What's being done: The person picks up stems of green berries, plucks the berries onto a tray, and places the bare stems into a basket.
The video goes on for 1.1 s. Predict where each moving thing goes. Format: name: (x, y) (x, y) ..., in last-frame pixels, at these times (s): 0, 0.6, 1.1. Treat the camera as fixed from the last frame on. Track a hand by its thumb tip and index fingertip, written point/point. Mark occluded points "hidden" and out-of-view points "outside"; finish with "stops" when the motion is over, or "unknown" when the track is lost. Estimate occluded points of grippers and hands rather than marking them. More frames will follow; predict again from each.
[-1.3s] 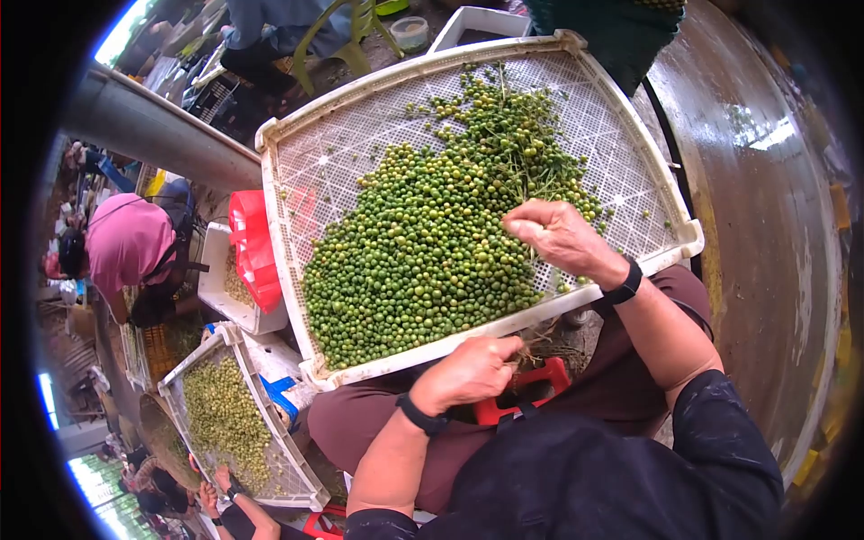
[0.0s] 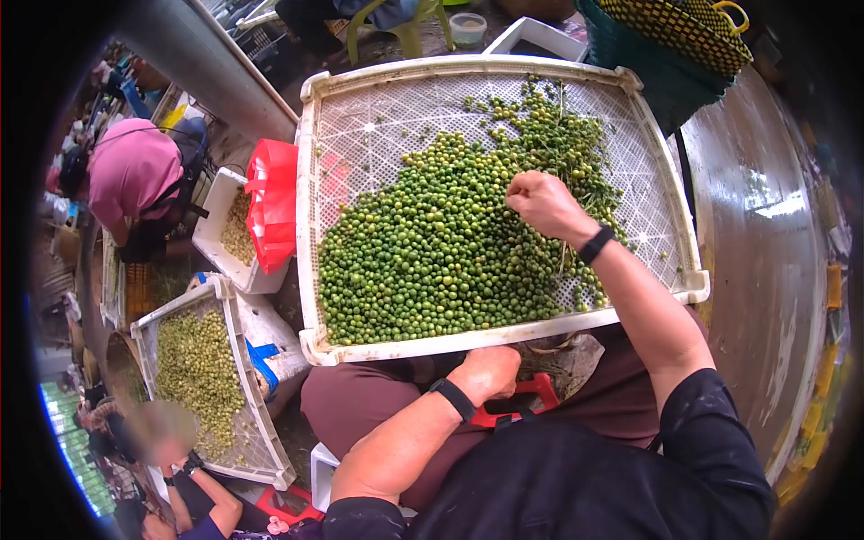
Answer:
small sprig of green berries: (512, 202) (541, 294) (531, 284)
left hand: (511, 381)/(497, 376) (543, 298)/(542, 280) (528, 288)/(527, 283)
right hand: (513, 197)/(514, 197) (549, 278)/(547, 275) (539, 280)/(542, 278)

